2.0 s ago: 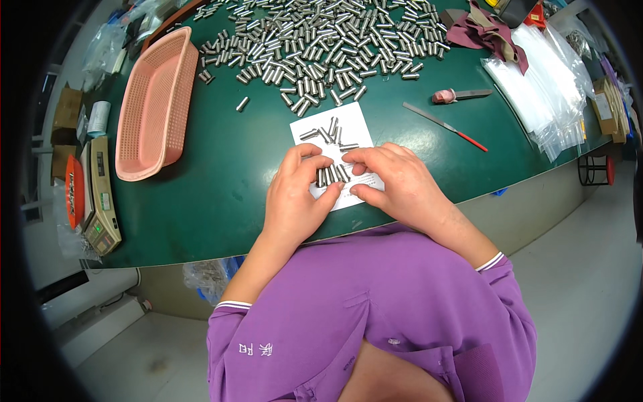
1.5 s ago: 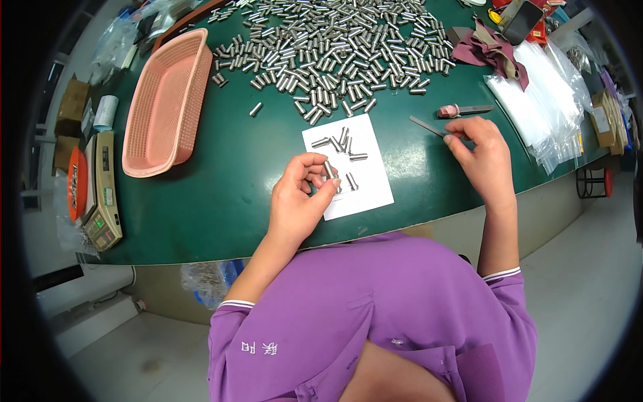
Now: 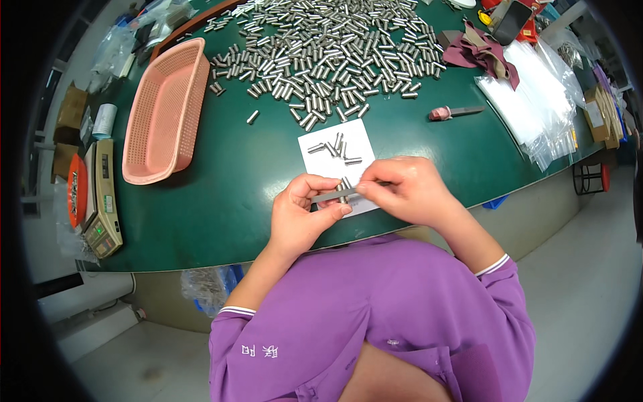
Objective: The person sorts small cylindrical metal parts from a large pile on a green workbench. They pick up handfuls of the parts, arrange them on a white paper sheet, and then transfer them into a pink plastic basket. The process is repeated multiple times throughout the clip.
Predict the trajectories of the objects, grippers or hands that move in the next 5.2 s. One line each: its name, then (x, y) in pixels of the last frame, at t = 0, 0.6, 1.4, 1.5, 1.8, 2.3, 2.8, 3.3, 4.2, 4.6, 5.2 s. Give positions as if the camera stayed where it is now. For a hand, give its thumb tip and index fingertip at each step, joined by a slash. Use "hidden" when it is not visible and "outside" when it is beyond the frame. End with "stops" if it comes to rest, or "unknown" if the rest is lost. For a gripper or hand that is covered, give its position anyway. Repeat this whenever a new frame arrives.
red-handled flat file: (355, 191) (362, 188) (344, 194) (362, 183) (375, 180) (387, 173) (373, 179) (436, 148) stops
single steel pin: (342, 195) (336, 193) (345, 192) (334, 192) (332, 192) (324, 188) (328, 192) (315, 188) hidden hidden hidden
bunch of steel pins: (343, 185) (343, 185) (343, 185) (343, 185) (343, 185) (343, 185) (343, 185) (343, 185) (336, 188) (328, 190) (342, 185)
left hand: (345, 208)/(333, 185) (338, 208)/(327, 181) (345, 204)/(337, 181) (336, 208)/(328, 183) (337, 206)/(327, 181) (326, 196)/(321, 172) (325, 199)/(324, 176) (314, 201)/(314, 179) (321, 204)/(318, 162) (299, 201)/(304, 159) (308, 199)/(320, 159)
right hand: (360, 190)/(367, 187) (365, 187)/(376, 166) (354, 190)/(366, 173) (365, 182)/(379, 167) (378, 179)/(391, 164) (385, 173)/(399, 159) (375, 176)/(386, 165) (404, 158)/(406, 149) (355, 195)/(350, 174) (351, 201)/(343, 177) (371, 188)/(356, 166)

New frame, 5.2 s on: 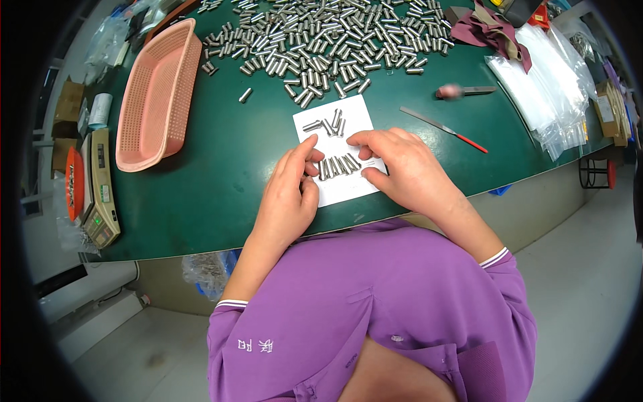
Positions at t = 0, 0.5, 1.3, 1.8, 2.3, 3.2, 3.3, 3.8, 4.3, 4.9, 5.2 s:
bunch of steel pins: (339, 166) (347, 161) (324, 169) (320, 170) (327, 168) (339, 163) (340, 163) (337, 164) (342, 170) (348, 177) (346, 177)
left hand: (305, 181)/(317, 138) (312, 175)/(326, 132) (295, 177)/(300, 130) (295, 176)/(298, 131) (304, 178)/(307, 131) (317, 176)/(317, 130) (319, 176)/(318, 130) (330, 178)/(332, 153) (337, 181)/(335, 164) (342, 188)/(333, 143) (331, 191)/(327, 143)
right hand: (372, 169)/(356, 145) (374, 162)/(360, 136) (353, 181)/(344, 153) (354, 178)/(345, 154) (358, 174)/(351, 149) (369, 165)/(361, 139) (369, 164)/(362, 139) (360, 170)/(350, 150) (354, 179)/(353, 162) (356, 186)/(351, 166) (357, 188)/(351, 170)

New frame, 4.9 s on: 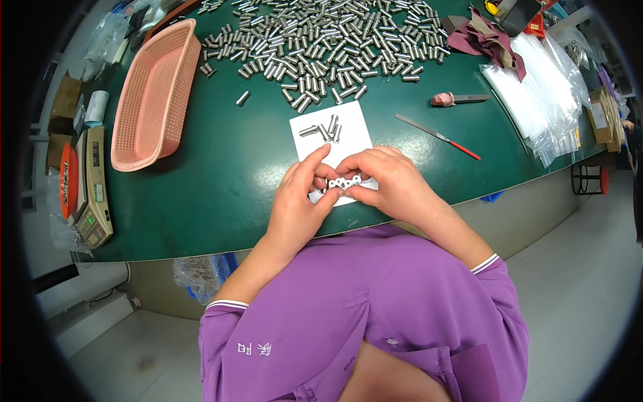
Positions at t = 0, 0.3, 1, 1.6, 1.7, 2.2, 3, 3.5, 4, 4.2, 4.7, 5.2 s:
bunch of steel pins: (344, 182) (342, 182) (343, 184) (338, 181) (338, 180) (337, 165) (333, 169) (140, 133) (146, 123) stops
bunch of steel pins: (327, 130) (327, 130) (327, 130) (327, 130) (327, 130) (327, 130) (327, 130) (327, 130) (327, 130) (337, 140) (334, 154) (326, 158)
single steel pin: hidden hidden hidden hidden hidden hidden hidden (246, 127) (234, 159) (250, 164) (318, 154) (319, 157)
left hand: (337, 193)/(329, 149) (326, 196)/(323, 148) (331, 193)/(329, 145) (335, 188)/(337, 149) (334, 185)/(338, 160) (318, 174)/(315, 161) (312, 157)/(329, 156) (142, 114)/(146, 114) (244, 164)/(236, 143) (255, 167)/(248, 161) (328, 161)/(322, 141) (321, 169)/(325, 146)
right hand: (351, 191)/(346, 172) (352, 193)/(346, 176) (347, 190)/(348, 175) (350, 186)/(349, 174) (352, 184)/(352, 174) (356, 166)/(353, 155) (349, 168)/(343, 157) (376, 147)/(369, 132) (340, 140)/(329, 114) (349, 144)/(336, 127) (356, 154)/(334, 136) (353, 159)/(342, 148)

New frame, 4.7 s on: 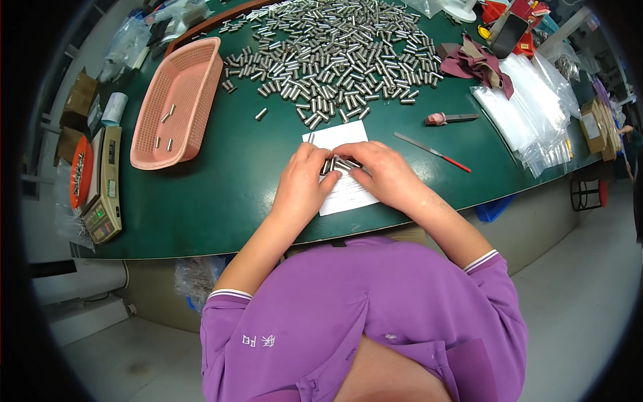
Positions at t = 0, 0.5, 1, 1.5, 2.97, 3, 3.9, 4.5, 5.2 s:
metal scraper with pink wrapped handle: (451, 119) (451, 119) (451, 119) (451, 119) (380, 120) (377, 119) (388, 138) (381, 144) (387, 156)
bunch of steel pins: (340, 164) (333, 167) (338, 168) (345, 171) (345, 176) (344, 176) (345, 176) (347, 180) (347, 181)
left hand: (334, 174)/(329, 156) (327, 181)/(331, 160) (320, 182)/(331, 149) (321, 176)/(346, 157) (334, 166)/(331, 162) (334, 166)/(330, 162) (334, 165)/(329, 166) (337, 169)/(333, 164) (338, 176)/(335, 169)
right hand: (358, 168)/(340, 151) (356, 172)/(347, 162) (363, 174)/(354, 159) (394, 149)/(391, 133) (358, 102)/(354, 89) (360, 101)/(355, 88) (393, 91)/(376, 135) (389, 89)/(371, 128) (399, 103)/(380, 144)

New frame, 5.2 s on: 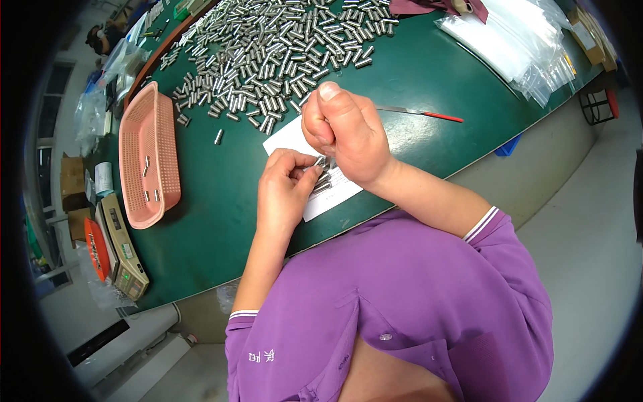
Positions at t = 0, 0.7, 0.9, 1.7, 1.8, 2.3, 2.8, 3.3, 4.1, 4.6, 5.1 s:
metal scraper with pink wrapped handle: (329, 156) (346, 166) (341, 165) (344, 176) (342, 177) (337, 176) (421, 62) (404, 64) stops
bunch of steel pins: (321, 176) (320, 174) (320, 174) (320, 172) (321, 171) (322, 169) (323, 163) (323, 170) (313, 189) (321, 180) (328, 172)
left hand: (316, 169)/(310, 163) (316, 180)/(311, 161) (316, 180)/(310, 164) (321, 188)/(312, 162) (321, 187)/(312, 163) (321, 186)/(314, 161) (314, 179)/(316, 151) (327, 191)/(300, 149) (315, 206)/(288, 161) (316, 198)/(294, 153) (326, 195)/(303, 145)
right hand: (329, 79)/(328, 134) (343, 93)/(335, 146) (338, 94)/(329, 147) (346, 101)/(335, 155) (348, 103)/(335, 156) (356, 100)/(343, 148) (377, 76)/(383, 75) (342, 170)/(333, 155) (330, 191)/(311, 176) (341, 185)/(324, 166) (353, 171)/(331, 148)

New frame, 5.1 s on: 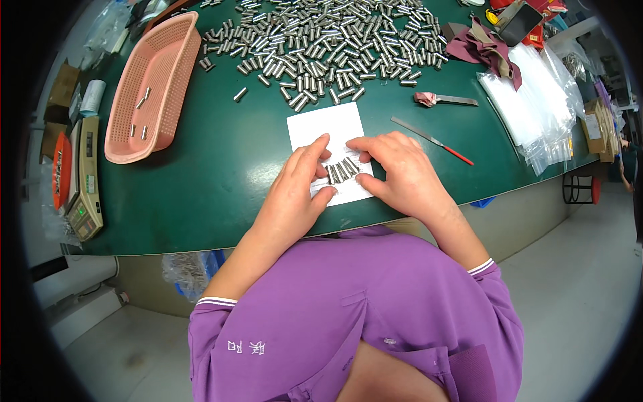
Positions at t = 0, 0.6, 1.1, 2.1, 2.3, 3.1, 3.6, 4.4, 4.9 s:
left hand: (329, 192)/(330, 135) (327, 192)/(324, 137) (325, 194)/(321, 139) (346, 181)/(340, 159) (349, 182)/(341, 158) (347, 183)/(341, 155) (347, 182)/(340, 159) (338, 188)/(333, 145) (326, 186)/(321, 154)
right hand: (365, 176)/(355, 148) (366, 177)/(353, 149) (361, 181)/(348, 153) (368, 177)/(357, 149) (369, 175)/(359, 149) (366, 178)/(371, 166) (372, 175)/(373, 161) (370, 174)/(371, 160) (357, 180)/(359, 167)

